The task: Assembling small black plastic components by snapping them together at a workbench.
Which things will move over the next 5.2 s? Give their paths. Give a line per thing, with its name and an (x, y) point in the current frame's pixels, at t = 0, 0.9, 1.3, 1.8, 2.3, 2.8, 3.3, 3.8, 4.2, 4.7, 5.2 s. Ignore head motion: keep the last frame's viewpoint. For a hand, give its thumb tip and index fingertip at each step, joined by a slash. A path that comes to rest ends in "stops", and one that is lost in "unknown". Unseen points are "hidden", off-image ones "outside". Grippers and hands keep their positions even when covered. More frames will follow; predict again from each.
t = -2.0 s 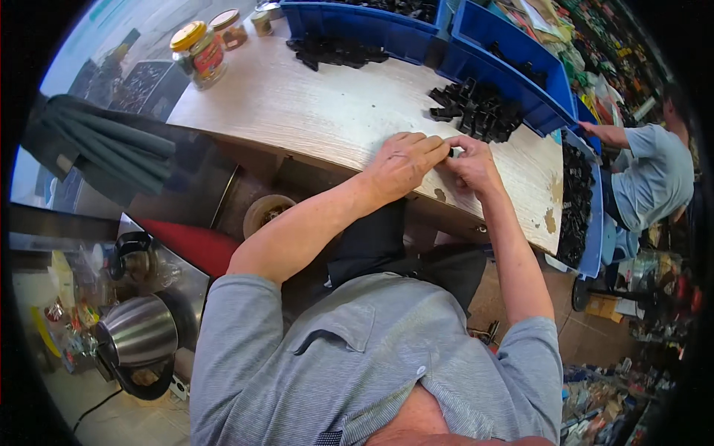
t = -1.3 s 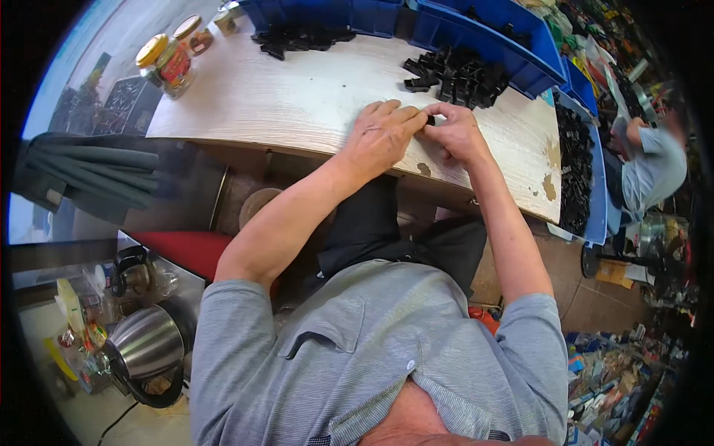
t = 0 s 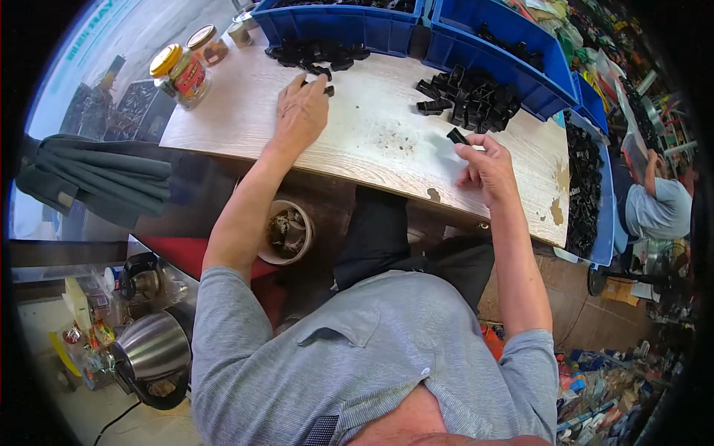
black plastic lever piece: (329, 90) (374, 120) (381, 112) (383, 115) (375, 116) (375, 116) (380, 116) (434, 138) (452, 149) (446, 147) (546, 147)
black plastic frame piece: hidden (440, 104) (442, 106) (451, 113) (443, 128) (447, 128) (449, 131) (446, 147) (455, 150) (449, 147) (546, 147)
black plastic frame piece: (430, 107) (430, 107) (430, 107) (439, 121) (437, 144) (427, 134) (420, 121) stops
black plastic lever piece: (303, 85) (306, 91) (306, 91) (306, 91) (306, 91) (306, 91) (306, 91) (306, 91) (306, 91) (306, 91) (315, 97)
left hand: (326, 96)/(328, 78) (372, 120)/(370, 115) (372, 118)/(366, 108) (381, 125)/(381, 104) (428, 142)/(437, 132) (418, 130)/(431, 121) (371, 123)/(375, 110) (420, 141)/(430, 130) (434, 150)/(458, 140) (389, 122)/(407, 108) (304, 97)/(317, 84)
right hand: (458, 146)/(463, 141) (497, 134)/(503, 122) (443, 112)/(448, 98) (454, 110)/(456, 114) (449, 122)/(450, 130) (457, 121)/(458, 131) (450, 135)/(458, 125) (443, 155)/(449, 144) (441, 160)/(445, 147) (450, 157)/(453, 149) (551, 143)/(549, 148)

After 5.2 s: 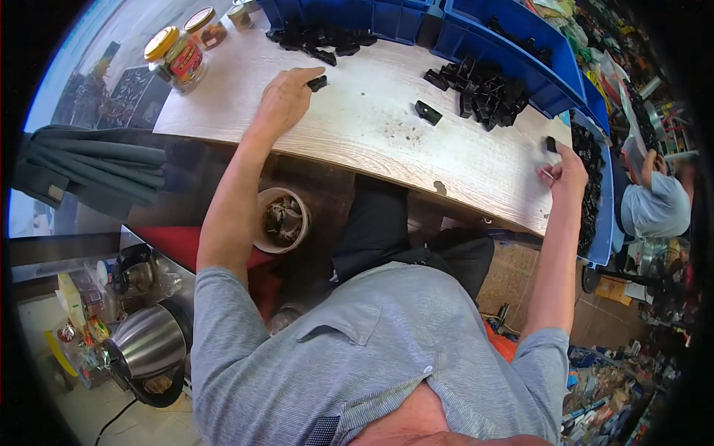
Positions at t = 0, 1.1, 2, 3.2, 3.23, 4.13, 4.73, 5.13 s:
black plastic lever piece: (551, 144) (569, 154) stops
black plastic frame piece: (551, 144) (569, 154) stops
black plastic frame piece: (428, 113) (429, 115) (435, 109) (433, 121) (433, 121) (448, 131) hidden hidden
black plastic lever piece: (317, 83) (364, 92) (360, 96) (430, 119) (430, 119) (443, 129) hidden hidden
left hand: (304, 83)/(319, 69) (362, 106)/(376, 97) (345, 104)/(353, 88) (415, 120)/(433, 110) (415, 122)/(434, 111) (337, 71)/(350, 53) (361, 76)/(361, 70) (372, 84)/(374, 75)
right hand: (555, 140)/(553, 144) (427, 118)/(437, 124) (434, 117)/(429, 97) (422, 128)/(425, 118) (421, 128)/(425, 118) (446, 140)/(453, 135) (527, 130)/(527, 136) (505, 117)/(505, 123)

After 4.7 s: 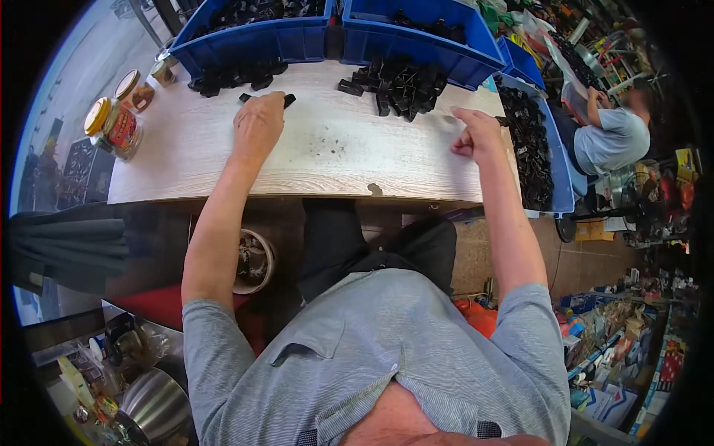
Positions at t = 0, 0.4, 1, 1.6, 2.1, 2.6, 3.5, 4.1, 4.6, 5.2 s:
black plastic lever piece: (288, 100) (295, 105) (312, 118) (375, 129) (387, 134) (397, 135) (399, 139) (390, 144) (419, 135) hidden
black plastic frame piece: hidden (425, 108) (424, 122) (386, 133) (392, 135) (400, 136) (400, 138) (391, 143) (422, 137) hidden
left hand: (280, 103)/(280, 98) (291, 109)/(291, 100) (309, 126)/(309, 111) (374, 136)/(374, 121) (374, 139)/(385, 123) (381, 139)/(393, 127) (375, 150)/(395, 132) (366, 163)/(384, 140) (276, 105)/(266, 89) (287, 121)/(297, 101)
right hand: (453, 108)/(456, 115) (429, 103)/(430, 109) (428, 125)/(429, 131) (389, 146)/(389, 133) (378, 147)/(380, 133) (383, 146)/(384, 134) (385, 148)/(388, 139) (379, 153)/(382, 141) (420, 143)/(426, 137) (479, 112)/(481, 121)

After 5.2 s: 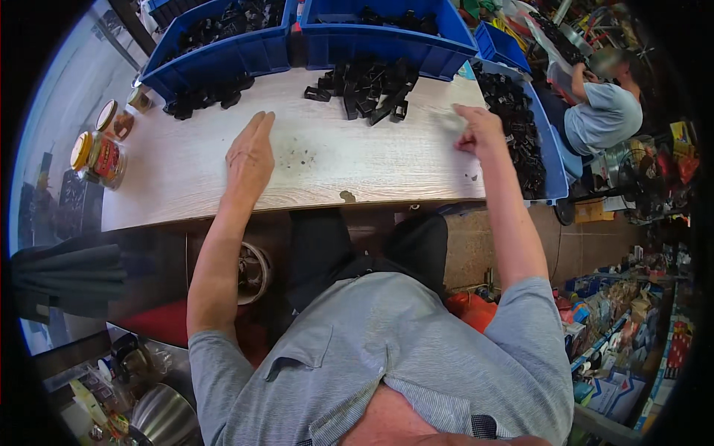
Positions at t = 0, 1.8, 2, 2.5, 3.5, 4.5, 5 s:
black plastic frame piece: (399, 110) (377, 150) (375, 149) hidden hidden hidden hidden
black plastic lever piece: hidden hidden hidden (260, 99) (320, 126) (338, 118) (334, 122)
black plastic frame piece: (379, 114) (379, 114) (379, 114) (379, 114) (367, 121) (353, 118) (347, 135)
left hand: (259, 135)/(268, 114) (357, 162)/(370, 148) (331, 134)/(334, 115) (257, 108)/(258, 96) (317, 135)/(314, 121) (342, 122)/(340, 110) (322, 127)/(324, 110)
right hand: (458, 104)/(460, 112) (374, 163)/(375, 151) (380, 160)/(383, 151) (457, 112)/(460, 114) (373, 120)/(380, 111) (355, 120)/(360, 125) (354, 138)/(361, 127)

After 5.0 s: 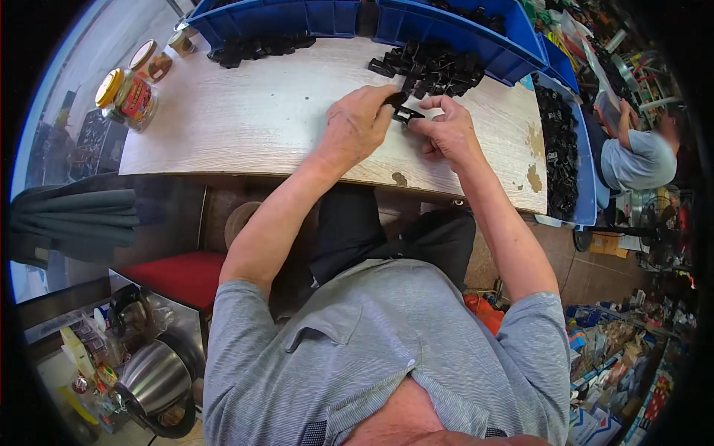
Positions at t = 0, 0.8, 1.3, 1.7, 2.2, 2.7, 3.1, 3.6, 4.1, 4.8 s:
black plastic lever piece: (396, 100) (424, 120) (448, 110) hidden hidden hidden hidden hidden hidden hidden
black plastic frame piece: (407, 116) (424, 119) (451, 110) hidden hidden hidden hidden hidden hidden hidden
black plastic lever piece: hidden hidden (295, 40) (333, 64) (352, 74) (354, 81) (411, 103) (452, 123) (447, 124) hidden
black plastic frame piece: hidden hidden hidden (454, 92) (452, 95) (454, 108) (450, 107) (455, 123) (449, 125) hidden
left hand: (382, 103)/(387, 85) (400, 129)/(415, 116) (307, 50)/(310, 39) (325, 69)/(333, 59) (341, 81)/(347, 69) (348, 86)/(349, 71) (404, 109)/(407, 90) (439, 123)/(452, 116) (427, 132)/(442, 119) (322, 63)/(320, 56)
right hand: (412, 120)/(420, 112) (412, 127)/(414, 117) (451, 120)/(455, 114) (509, 112)/(512, 105) (456, 99)/(461, 87) (450, 121)/(464, 112) (447, 119)/(458, 111) (439, 129)/(443, 122) (438, 130)/(442, 123) (519, 107)/(522, 106)

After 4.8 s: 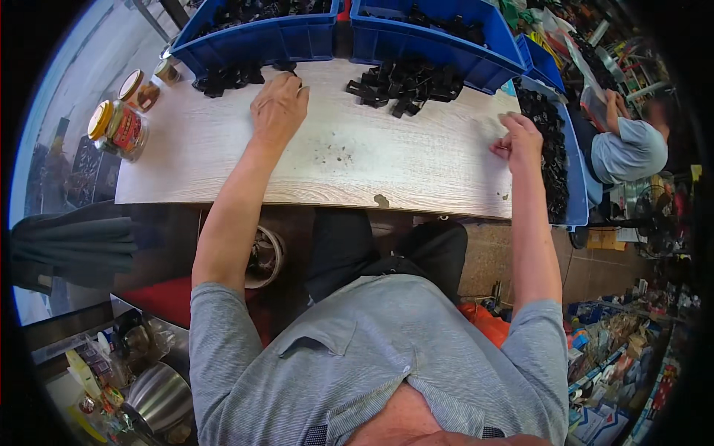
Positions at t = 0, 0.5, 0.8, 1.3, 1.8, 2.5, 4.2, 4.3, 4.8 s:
black plastic lever piece: (299, 86) (297, 78) (307, 92) (304, 101) (321, 112) (417, 145) (514, 115) stops
black plastic frame piece: hidden (441, 98) (439, 105) (442, 109) (425, 134) (421, 146) (514, 115) stops
black plastic lever piece: (286, 66) (286, 66) (286, 66) (286, 66) (286, 66) (286, 66) (300, 86) (300, 87) (324, 104)
left hand: (301, 87)/(299, 79) (290, 83)/(295, 72) (301, 85)/(303, 74) (298, 90)/(300, 81) (316, 117)/(318, 105) (404, 149)/(417, 140) (288, 84)/(286, 80) (289, 83)/(288, 79) (320, 110)/(319, 96)
right hand: (500, 114)/(504, 112) (439, 101)/(445, 94) (443, 108)/(447, 108) (439, 119)/(446, 112) (426, 143)/(430, 135) (407, 154)/(412, 145) (416, 105)/(422, 114) (416, 105)/(421, 114) (412, 109)/(419, 116)

